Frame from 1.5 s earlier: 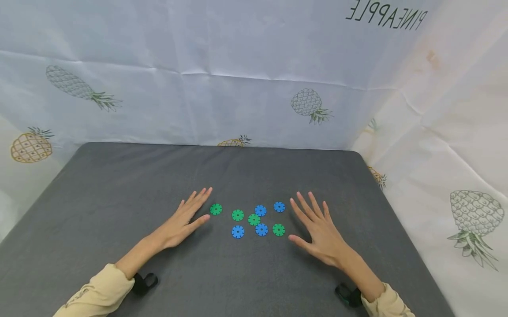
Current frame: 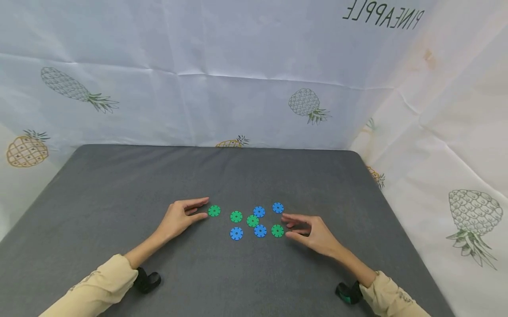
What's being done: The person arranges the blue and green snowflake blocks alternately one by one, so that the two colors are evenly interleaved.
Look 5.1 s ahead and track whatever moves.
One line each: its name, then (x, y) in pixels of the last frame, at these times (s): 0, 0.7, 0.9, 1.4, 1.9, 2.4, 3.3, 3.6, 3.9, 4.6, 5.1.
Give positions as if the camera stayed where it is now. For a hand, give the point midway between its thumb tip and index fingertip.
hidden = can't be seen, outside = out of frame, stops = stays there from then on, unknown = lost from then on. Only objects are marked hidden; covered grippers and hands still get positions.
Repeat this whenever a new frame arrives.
green snowflake block: (214, 211) (214, 211) (214, 211) (214, 211) (214, 211) (208, 212) (178, 189) (168, 184) stops
left hand: (206, 209) (208, 211) (210, 212) (212, 211) (213, 213) (206, 216) (175, 194) (165, 187) (160, 187) stops
right hand: (285, 228) (283, 217) (283, 212) (279, 210) stops

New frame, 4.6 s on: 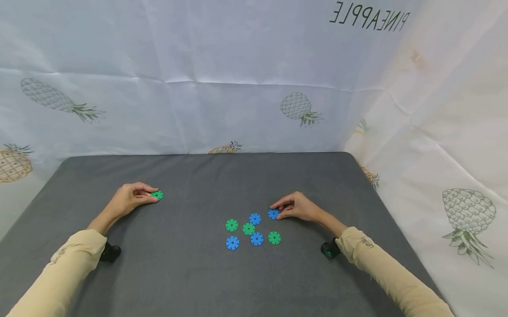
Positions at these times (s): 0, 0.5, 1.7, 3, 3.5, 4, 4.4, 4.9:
blue snowflake block: (274, 214) (274, 214) (274, 213) (257, 195) (240, 189) (224, 187) (215, 186) (204, 187)
right hand: (275, 216) (274, 216) (275, 216) (259, 196) (242, 189) (226, 187) (215, 187) (204, 188)

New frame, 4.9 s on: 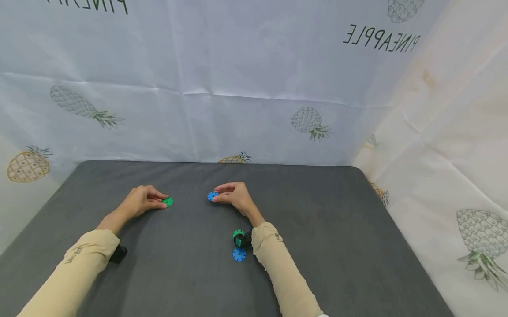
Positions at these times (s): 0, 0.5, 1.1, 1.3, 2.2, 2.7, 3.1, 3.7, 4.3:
blue snowflake block: (213, 195) (196, 196) (185, 198) (183, 198) (182, 200) stops
left hand: (163, 204) (163, 204) (163, 204) (162, 204) (164, 205) (164, 205) (164, 205) (164, 202) (176, 202)
right hand: (213, 197) (195, 197) (182, 198) (179, 198) (179, 200) (177, 200) (176, 201) (176, 201) (196, 189)

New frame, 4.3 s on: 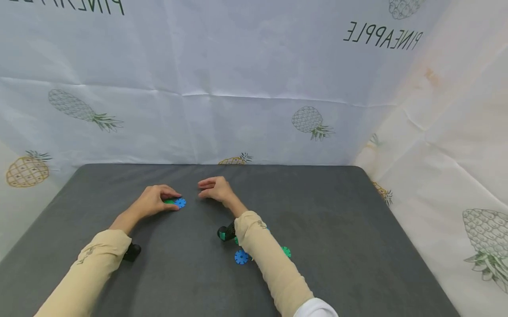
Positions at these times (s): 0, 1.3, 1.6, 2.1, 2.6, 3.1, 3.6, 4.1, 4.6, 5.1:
right hand: (196, 191) (276, 195) (285, 206) (286, 224) (272, 227) (266, 231) (266, 232) (265, 233) (277, 236) (282, 253)

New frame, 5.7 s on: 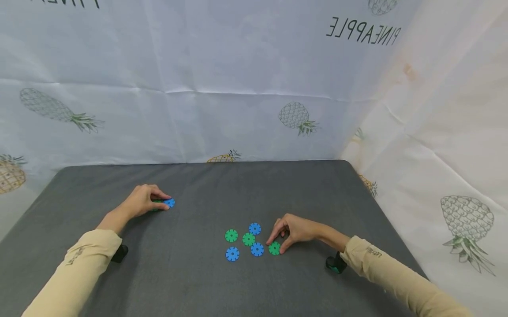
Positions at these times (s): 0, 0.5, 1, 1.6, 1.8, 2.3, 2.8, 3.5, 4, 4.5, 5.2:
green snowflake block: (275, 248) (273, 243) (276, 211) (249, 189) (237, 186) (218, 188) (199, 195) (186, 199) (182, 201) stops
right hand: (274, 252) (272, 247) (275, 216) (249, 190) (237, 188) (216, 189) (196, 196) (180, 200) (176, 201) stops

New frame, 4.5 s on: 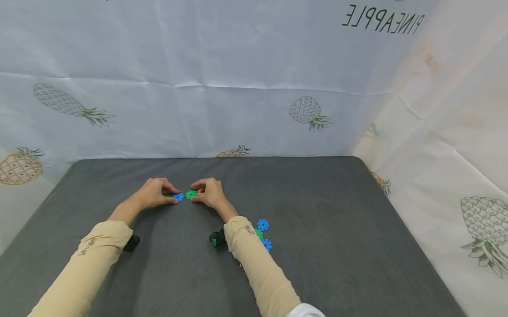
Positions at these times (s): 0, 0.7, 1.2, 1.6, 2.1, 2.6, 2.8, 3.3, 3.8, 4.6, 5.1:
left hand: (175, 199) (175, 199) (175, 199) (176, 199) (181, 198) (186, 199) stops
right hand: (187, 194) (185, 196) (185, 197) (185, 198) (191, 190) (218, 182) (231, 182) (253, 195) (267, 215) (265, 224) (263, 227)

